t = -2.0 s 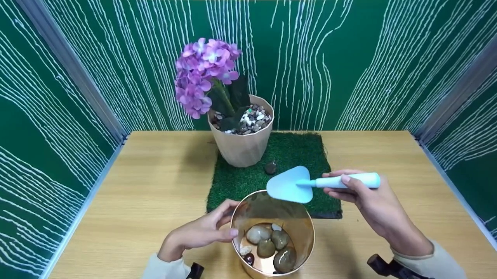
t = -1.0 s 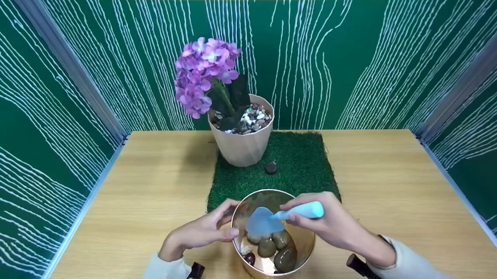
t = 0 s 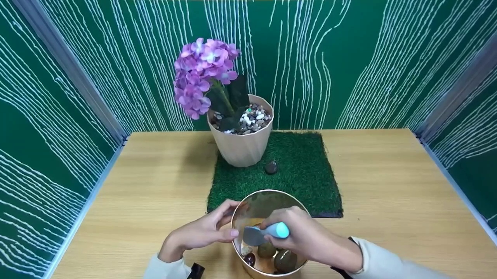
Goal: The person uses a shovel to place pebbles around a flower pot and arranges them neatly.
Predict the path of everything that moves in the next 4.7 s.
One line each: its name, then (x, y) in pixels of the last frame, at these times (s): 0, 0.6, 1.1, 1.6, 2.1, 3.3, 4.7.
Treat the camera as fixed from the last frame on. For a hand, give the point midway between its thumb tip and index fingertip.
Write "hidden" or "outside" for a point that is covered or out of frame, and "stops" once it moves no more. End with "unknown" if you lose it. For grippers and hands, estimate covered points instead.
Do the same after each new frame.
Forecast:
light blue hand shovel: (262, 233) (257, 236) (258, 244) (262, 247) (265, 249) (282, 238) (297, 208)
small cream pebble: (246, 250) (245, 251) (248, 261) hidden hidden (259, 265) (267, 227)
glossy dark red pebble: (249, 259) (249, 259) (259, 268) (267, 271) hidden hidden (269, 271)
right hand: (271, 233) (267, 236) (267, 241) (269, 245) (273, 242) (303, 212) (328, 185)

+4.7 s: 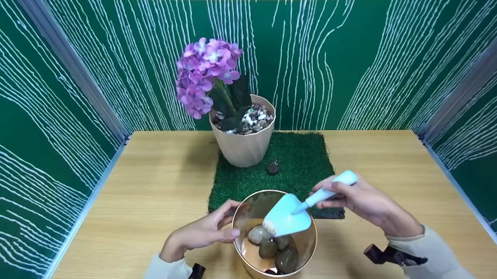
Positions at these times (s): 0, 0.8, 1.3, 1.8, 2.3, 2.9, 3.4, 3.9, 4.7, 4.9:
light blue hand shovel: (298, 209) (317, 179) (321, 170) (319, 166) (311, 163) (305, 161) (301, 160) (303, 158) (315, 159) (316, 161)
small cream pebble: (269, 228) (285, 188) (290, 172) (290, 166) (285, 161) (282, 158) (278, 158) stops
right hand: (330, 186) (351, 162) (353, 156) (349, 156) (339, 155) (331, 154) (323, 155) (324, 153) (345, 153) (349, 153)

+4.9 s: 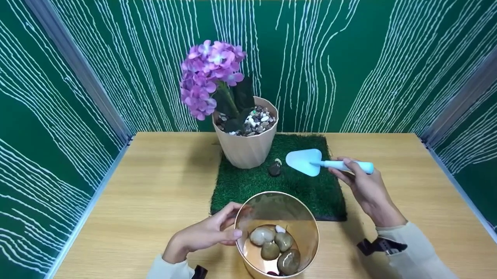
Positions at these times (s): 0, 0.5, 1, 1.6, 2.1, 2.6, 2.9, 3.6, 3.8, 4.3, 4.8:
light blue hand shovel: (318, 164) (316, 172) (307, 187) (296, 202) (287, 219) (283, 229) (281, 234) (276, 251) (276, 253) stops
right hand: (352, 156) (356, 163) (343, 175) (324, 190) (306, 210) (295, 223) (291, 229) (286, 248) stops

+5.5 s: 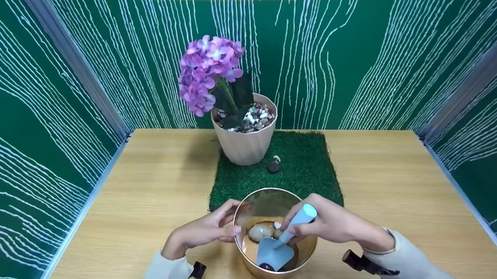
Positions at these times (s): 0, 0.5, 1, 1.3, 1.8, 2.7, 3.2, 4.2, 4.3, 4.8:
light blue hand shovel: (280, 243) (284, 239) (286, 238) (288, 238) (291, 236) (298, 220) (305, 194) (304, 165) (302, 165) (288, 170)
glossy dark red pebble: (266, 267) (268, 266) (271, 265) (272, 264) (273, 264) (276, 246) (280, 213) (278, 171) (275, 170) (265, 173)
right hand: (294, 230) (301, 221) (307, 215) (311, 213) (315, 210) (324, 194) (336, 170) (336, 151) (332, 152) (315, 159)

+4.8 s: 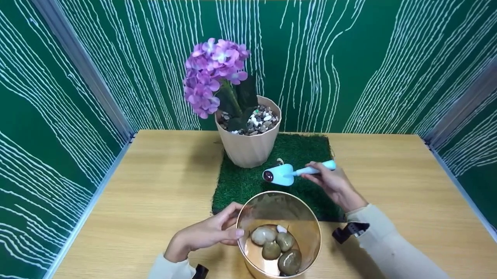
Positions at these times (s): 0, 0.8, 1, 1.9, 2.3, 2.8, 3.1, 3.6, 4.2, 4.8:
light blue hand shovel: (291, 174) (284, 177) (284, 177) (283, 179) (291, 177) (306, 174) (308, 178) (309, 191) (301, 212) (290, 222)
right hand: (318, 162) (310, 168) (309, 168) (307, 170) (318, 167) (337, 162) (342, 164) (345, 173) (327, 196) (304, 217)

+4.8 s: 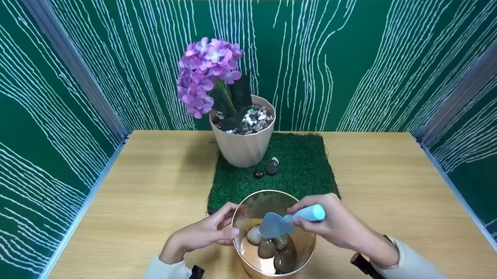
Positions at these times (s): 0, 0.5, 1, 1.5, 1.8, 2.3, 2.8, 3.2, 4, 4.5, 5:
light blue hand shovel: (285, 220) (279, 229) (276, 239) (275, 244) (273, 247) (274, 250) (276, 251) (278, 250) (281, 242) (284, 239) (288, 237)
round olive-brown pebble: (266, 249) (266, 249) (266, 254) (264, 261) (263, 265) (266, 269) (265, 271) (266, 270) (266, 267) (267, 265) (270, 264)
right hand: (299, 215) (290, 227) (284, 241) (284, 245) (283, 246) (283, 248) (283, 248) (284, 242) (295, 222) (305, 215) (309, 210)

